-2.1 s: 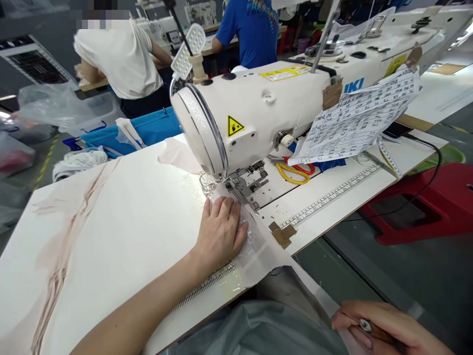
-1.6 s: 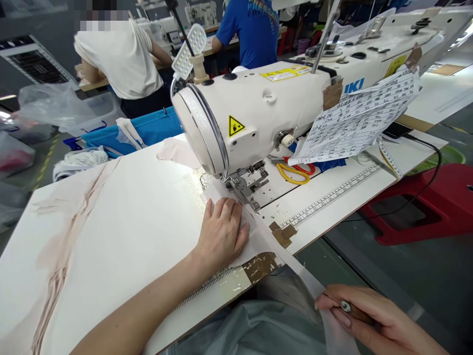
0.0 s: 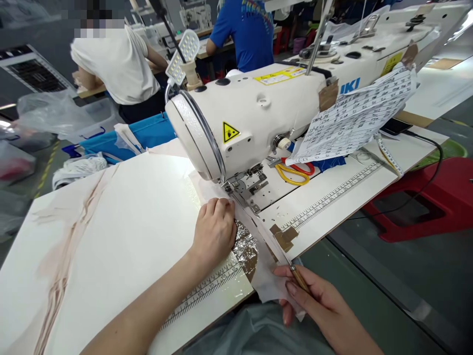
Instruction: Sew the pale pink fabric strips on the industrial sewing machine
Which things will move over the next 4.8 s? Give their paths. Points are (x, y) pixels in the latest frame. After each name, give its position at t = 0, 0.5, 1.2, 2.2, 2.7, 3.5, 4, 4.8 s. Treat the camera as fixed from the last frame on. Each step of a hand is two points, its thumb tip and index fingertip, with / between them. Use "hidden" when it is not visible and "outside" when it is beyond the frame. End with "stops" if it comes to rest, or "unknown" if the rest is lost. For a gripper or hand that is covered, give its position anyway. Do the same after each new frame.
pale pink sheer fabric piece: (253, 229) (255, 234) (255, 235) (244, 255) (238, 216) stops
wooden-handled awl: (294, 270) (297, 267) (307, 269) (261, 319) (257, 213) (249, 212) stops
left hand: (230, 217)/(233, 203) (230, 211)/(231, 197) (240, 223)/(241, 207) (226, 199)/(229, 201) stops
right hand: (287, 277)/(270, 275) (290, 270)/(277, 270) (298, 272)/(285, 267) (272, 314)/(243, 316) (263, 217)/(252, 210) (258, 217)/(248, 210) (260, 214)/(249, 208) (255, 216)/(247, 209)

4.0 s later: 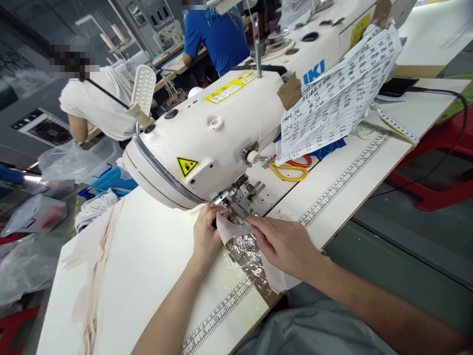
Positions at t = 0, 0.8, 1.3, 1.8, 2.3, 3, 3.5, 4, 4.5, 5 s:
pale pink sheer fabric piece: (235, 233) (236, 231) (237, 231) (254, 246) (269, 251) (274, 256) (272, 250) (268, 248) (266, 256) (257, 259)
wooden-handled awl: (250, 226) (248, 224) (248, 222) (291, 268) (336, 304) (308, 273) (298, 258) (284, 251) (272, 243) (262, 236)
left hand: (229, 213)/(229, 215) (227, 214)/(226, 212) (225, 212)/(224, 216) (224, 224)/(236, 218) (232, 236)/(240, 217) (226, 234)/(236, 213) (227, 231)/(236, 213) (226, 228)/(235, 214) (224, 229)/(234, 216) (228, 230)/(235, 219)
right hand: (258, 227)/(248, 221) (255, 228)/(246, 222) (255, 229)/(248, 221) (297, 270)/(286, 273) (339, 307)/(315, 300) (309, 293)/(295, 285) (295, 266)/(287, 268) (284, 257)/(278, 264) (275, 248)/(265, 248) (265, 242)/(258, 243)

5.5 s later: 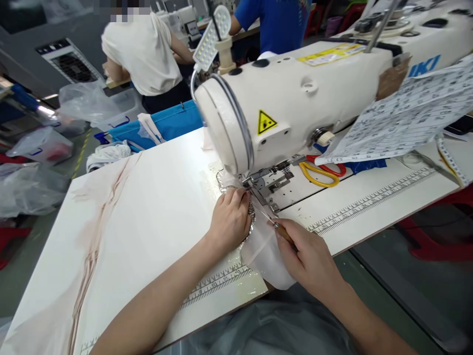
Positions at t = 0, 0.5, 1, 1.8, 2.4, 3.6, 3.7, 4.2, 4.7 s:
pale pink sheer fabric piece: (262, 245) (248, 249) (255, 228) (254, 227) (255, 225) (276, 255) (277, 255) (275, 251) (273, 247)
wooden-handled awl: (279, 227) (263, 273) (271, 211) (266, 208) (268, 206) (312, 265) (310, 263) (299, 252) (289, 243)
left hand: (246, 209)/(251, 194) (245, 194)/(247, 197) (245, 194)/(245, 198) (246, 192)/(245, 197) (243, 192)/(246, 193) (249, 212)/(258, 202) (250, 215)/(259, 201) (252, 216)/(262, 200) (255, 221)/(261, 201)
right hand: (283, 234)/(270, 226) (268, 273)/(249, 261) (277, 218)/(268, 208) (272, 216)/(265, 207) (274, 217)/(267, 207) (326, 275)/(308, 265) (323, 272)/(303, 259) (315, 260)/(295, 248) (307, 251)/(288, 239)

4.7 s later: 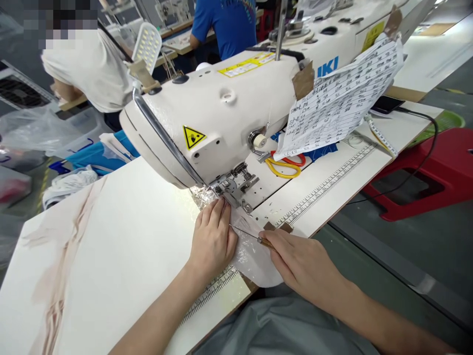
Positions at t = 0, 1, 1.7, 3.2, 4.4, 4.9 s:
pale pink sheer fabric piece: (248, 248) (241, 241) (239, 238) (206, 203) (189, 192) (189, 187)
wooden-handled awl: (262, 241) (247, 230) (248, 236) (282, 216) (231, 232) (244, 228)
narrow pale pink elastic band: hidden hidden hidden (266, 245) (235, 212) (235, 207)
left hand: (229, 226)/(232, 205) (231, 227)/(232, 206) (231, 225)/(233, 209) (237, 228)/(234, 211) (224, 222)/(225, 204) (220, 216)/(221, 199)
right hand: (277, 245)/(261, 237) (259, 234)/(248, 233) (261, 243)/(249, 240) (283, 224)/(275, 220) (236, 233)/(230, 230) (235, 228)/(229, 220)

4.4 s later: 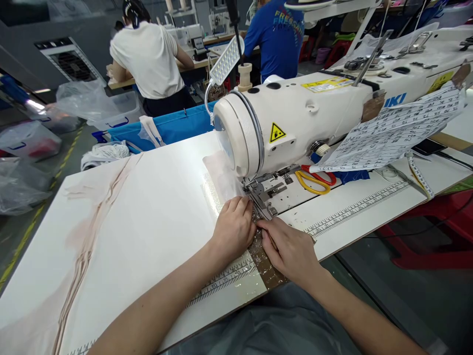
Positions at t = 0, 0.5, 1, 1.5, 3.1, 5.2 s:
pale pink sheer fabric piece: (225, 182) (225, 177) (230, 180) (217, 169) stops
wooden-handled awl: (260, 228) (273, 227) (286, 226) (316, 311) (278, 338) (193, 240)
narrow pale pink elastic band: (260, 212) (259, 208) (282, 235) (286, 244) (286, 244) hidden
left hand: (252, 218)/(254, 202) (247, 211)/(250, 197) (232, 161)/(236, 159) (209, 159)/(212, 162) unknown
right hand: (266, 230)/(258, 226) (263, 225)/(256, 217) (291, 235)/(284, 217) (317, 307)/(308, 317) (277, 354)/(271, 344) unknown

